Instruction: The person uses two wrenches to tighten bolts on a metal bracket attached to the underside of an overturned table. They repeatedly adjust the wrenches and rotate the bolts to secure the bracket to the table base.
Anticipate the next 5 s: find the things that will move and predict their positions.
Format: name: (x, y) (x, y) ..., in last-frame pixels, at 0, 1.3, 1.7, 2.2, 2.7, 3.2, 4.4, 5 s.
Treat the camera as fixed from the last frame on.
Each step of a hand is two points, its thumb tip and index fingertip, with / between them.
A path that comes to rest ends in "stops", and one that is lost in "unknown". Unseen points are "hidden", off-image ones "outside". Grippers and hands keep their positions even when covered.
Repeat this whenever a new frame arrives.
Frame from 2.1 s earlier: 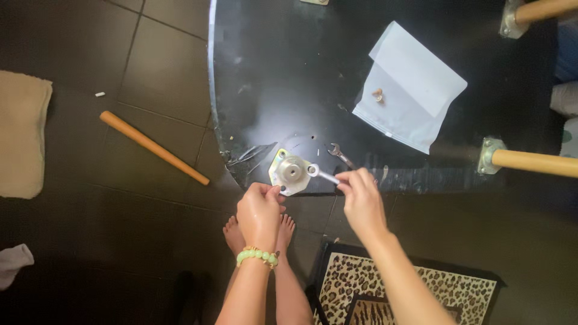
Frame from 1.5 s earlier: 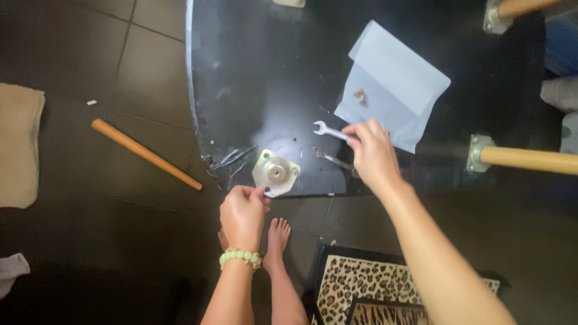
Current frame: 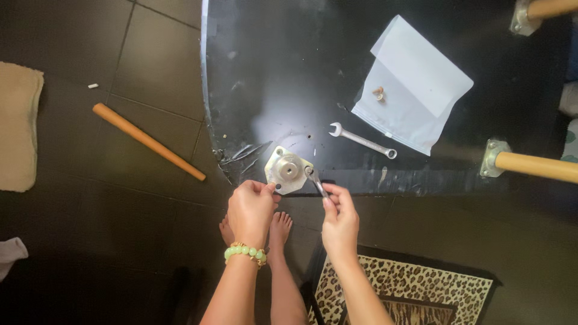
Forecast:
small double open-ended wrench: (322, 190) (321, 185) (329, 162) (375, 151) (356, 163) (343, 175) (319, 197) (321, 197)
right hand: (327, 202)/(326, 189) (326, 191)/(323, 178) (334, 160)/(324, 156) (381, 149)/(377, 148) (359, 164)/(361, 166) (344, 175)/(345, 174) (319, 203)/(318, 184) (320, 202)/(320, 184)

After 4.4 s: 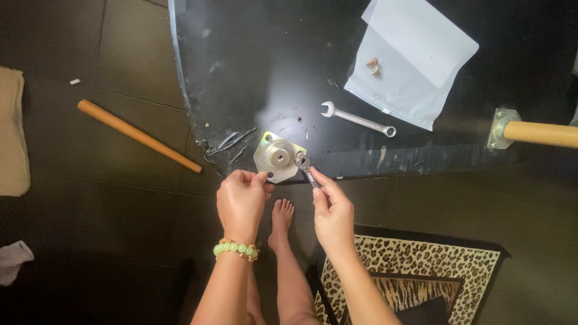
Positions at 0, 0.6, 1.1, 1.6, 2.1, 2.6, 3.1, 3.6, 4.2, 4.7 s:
small double open-ended wrench: (315, 183) (318, 183) (319, 178) (325, 152) (309, 134) (332, 165) (317, 177) (317, 179) (314, 176) (327, 166)
right hand: (315, 190)/(314, 169) (317, 188)/(316, 169) (320, 179)/(315, 158) (336, 155)/(315, 148) (315, 127)/(312, 133) (331, 165)/(327, 154) (318, 181)/(317, 167) (318, 184)/(318, 170) (312, 178)/(311, 167) (319, 166)/(324, 157)

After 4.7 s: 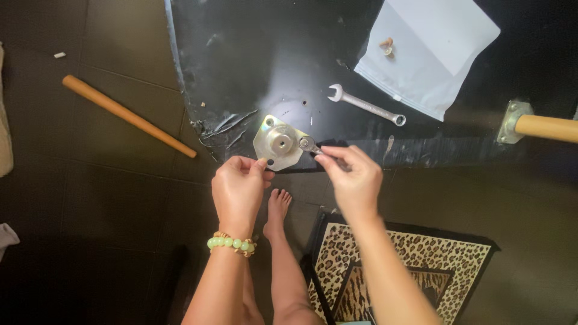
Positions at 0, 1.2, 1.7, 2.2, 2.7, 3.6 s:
small double open-ended wrench: (328, 158) (327, 141) (329, 148) (331, 155) (329, 141) (318, 141)
right hand: (320, 158)/(325, 148) (334, 144)/(328, 139) (319, 139)/(317, 137) (333, 161)/(328, 151) (337, 147)/(330, 143) (331, 149)/(319, 141)

